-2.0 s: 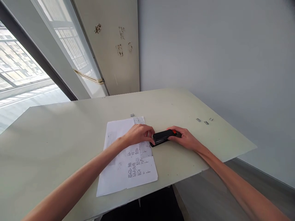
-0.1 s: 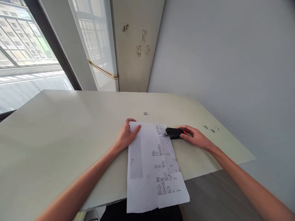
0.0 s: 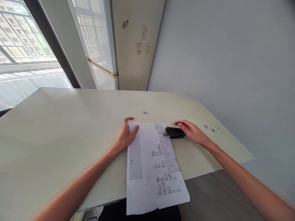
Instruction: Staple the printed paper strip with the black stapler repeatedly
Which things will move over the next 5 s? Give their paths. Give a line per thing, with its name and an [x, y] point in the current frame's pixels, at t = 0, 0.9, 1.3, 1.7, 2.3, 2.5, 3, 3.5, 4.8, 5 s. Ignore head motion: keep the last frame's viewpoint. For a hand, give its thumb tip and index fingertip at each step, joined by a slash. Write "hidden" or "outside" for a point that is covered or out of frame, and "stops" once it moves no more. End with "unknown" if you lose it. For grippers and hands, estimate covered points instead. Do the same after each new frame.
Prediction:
black stapler: [174, 133] [170, 133] [169, 134] [170, 134] [170, 134] [169, 134] [170, 135] [169, 135] [174, 133] [175, 133]
printed white paper: [153, 166] [153, 162] [153, 162] [152, 161] [152, 160] [152, 160] [152, 160] [152, 160] [134, 162] [132, 161]
left hand: [139, 126]/[134, 120] [139, 127]/[144, 126] [138, 128]/[143, 128] [138, 128]/[143, 128] [138, 128]/[143, 128] [138, 128]/[143, 129] [138, 128]/[143, 129] [138, 128]/[143, 129] [124, 127]/[123, 123] [126, 142]/[125, 131]
right hand: [179, 124]/[174, 124] [165, 118]/[161, 121] [164, 119]/[161, 122] [166, 119]/[162, 121] [164, 119]/[162, 122] [164, 119]/[161, 123] [164, 120]/[161, 124] [164, 121]/[161, 124] [176, 136]/[174, 128] [177, 135]/[174, 128]

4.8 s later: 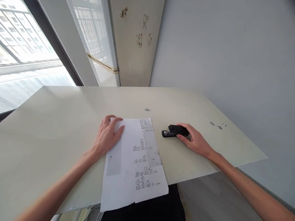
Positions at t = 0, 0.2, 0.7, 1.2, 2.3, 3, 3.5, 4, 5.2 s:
black stapler: [176, 131] [177, 131] [177, 130] [177, 129] [156, 136] [154, 139] [163, 129] [155, 126] [160, 129]
printed white paper: [134, 161] [132, 161] [111, 152] [114, 151] stops
left hand: [123, 126]/[122, 121] [125, 141]/[125, 130] [106, 141]/[108, 127] [155, 140]/[155, 135] [133, 115]/[141, 113] [129, 114]/[127, 117] [142, 126]/[140, 114] [132, 127]/[133, 115] [136, 128]/[138, 121]
right hand: [178, 135]/[176, 125] [179, 133]/[177, 126] [180, 132]/[178, 126] [193, 123]/[185, 123] [158, 133]/[156, 138] [157, 136]/[155, 140] [164, 130]/[164, 129] [156, 127]/[157, 126] [162, 131]/[163, 128]

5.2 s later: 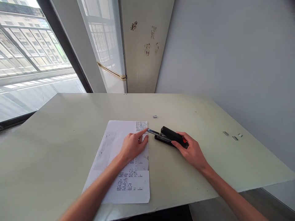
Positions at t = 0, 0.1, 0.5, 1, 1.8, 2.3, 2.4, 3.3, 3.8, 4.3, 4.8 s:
black stapler: [171, 138] [171, 137] [167, 139] [158, 123] [151, 122] [151, 122] [151, 122] [178, 134] [179, 135] stops
printed white paper: [122, 160] [122, 160] [122, 160] [129, 163] [130, 159] [130, 159] [130, 159] [134, 144] [124, 146] [125, 146] [126, 148]
small strip of staples: hidden hidden hidden hidden [141, 148] [223, 132] stops
left hand: [146, 136]/[147, 128] [148, 137]/[150, 130] [143, 133]/[145, 128] [134, 123]/[132, 127] [144, 128]/[154, 129] [158, 137]/[159, 143] [158, 137]/[159, 143] [159, 139]/[156, 145] [136, 137]/[135, 127] [125, 132]/[122, 124] [117, 142]/[115, 131]
right hand: [173, 140]/[174, 136] [173, 140]/[173, 137] [169, 142]/[169, 138] [160, 126]/[161, 122] [144, 149]/[141, 144] [222, 132]/[221, 130] [219, 131]/[219, 128] [182, 135]/[178, 131] stops

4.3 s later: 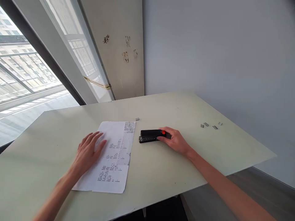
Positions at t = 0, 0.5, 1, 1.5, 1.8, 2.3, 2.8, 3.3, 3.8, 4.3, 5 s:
black stapler: [154, 136] [154, 135] [154, 135] [155, 133] [161, 124] [175, 120] [126, 126] [115, 126] [103, 125] stops
printed white paper: [107, 155] [110, 157] [114, 158] [118, 161] [152, 163] [183, 142] [184, 141] [184, 141] [184, 141] [179, 144] [101, 178]
left hand: [105, 142]/[104, 134] [98, 152]/[98, 141] [101, 155]/[100, 144] [105, 157]/[103, 147] [138, 158]/[139, 142] [173, 140]/[172, 130] [122, 142]/[126, 141] [117, 143]/[122, 143] [117, 143]/[122, 143] [119, 144]/[124, 146] [112, 173]/[116, 151]
right hand: [158, 137]/[156, 133] [158, 136]/[156, 132] [158, 136]/[156, 132] [158, 135]/[157, 130] [166, 126]/[165, 122] [179, 122]/[179, 119] [130, 126]/[131, 122] [118, 126]/[120, 122] [116, 128]/[117, 118] [182, 146]/[179, 133] [139, 139]/[137, 135]

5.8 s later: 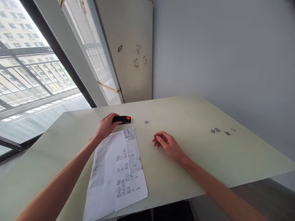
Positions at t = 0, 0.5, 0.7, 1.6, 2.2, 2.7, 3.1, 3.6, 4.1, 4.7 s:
black stapler: [121, 120] [163, 144] [162, 145] [161, 146] [164, 142] stops
small strip of staples: [146, 122] [146, 122] [146, 122] [146, 122] [146, 122] [145, 124] [144, 127] [142, 131] stops
small strip of staples: hidden hidden hidden hidden hidden hidden hidden hidden [135, 127] [140, 138]
left hand: [122, 120]/[120, 118] [166, 147]/[162, 142] [162, 149]/[160, 137] [147, 148]/[147, 148] [143, 123]/[145, 120] [148, 122]/[146, 122] [145, 124]/[143, 124] [144, 130]/[140, 127] [141, 128]/[138, 128] [140, 140]/[142, 137]
right hand: [157, 136]/[154, 139] [175, 127]/[169, 129] [171, 132]/[167, 135] [161, 147]/[161, 143] [163, 144]/[164, 140] stops

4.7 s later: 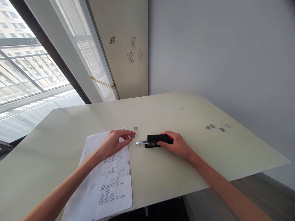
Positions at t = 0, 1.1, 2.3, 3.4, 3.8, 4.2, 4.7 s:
black stapler: [158, 141] [158, 141] [159, 141] [159, 141] [158, 145] [157, 146] [158, 148]
printed white paper: [102, 174] [102, 174] [102, 174] [102, 174] [102, 174] [102, 174] [102, 180]
small strip of staples: [133, 136] [140, 144] [141, 143] [139, 143] hidden hidden hidden
left hand: [133, 138]/[136, 135] [141, 146]/[142, 147] [142, 143]/[143, 143] [142, 145]/[142, 142] [145, 151]/[144, 151] [150, 149]/[147, 148] [109, 134]/[105, 139]
right hand: [158, 143]/[158, 139] [158, 142]/[158, 139] [158, 142]/[159, 139] [158, 143]/[159, 139] [158, 147]/[159, 143] [156, 148]/[158, 144] [157, 151]/[158, 146]

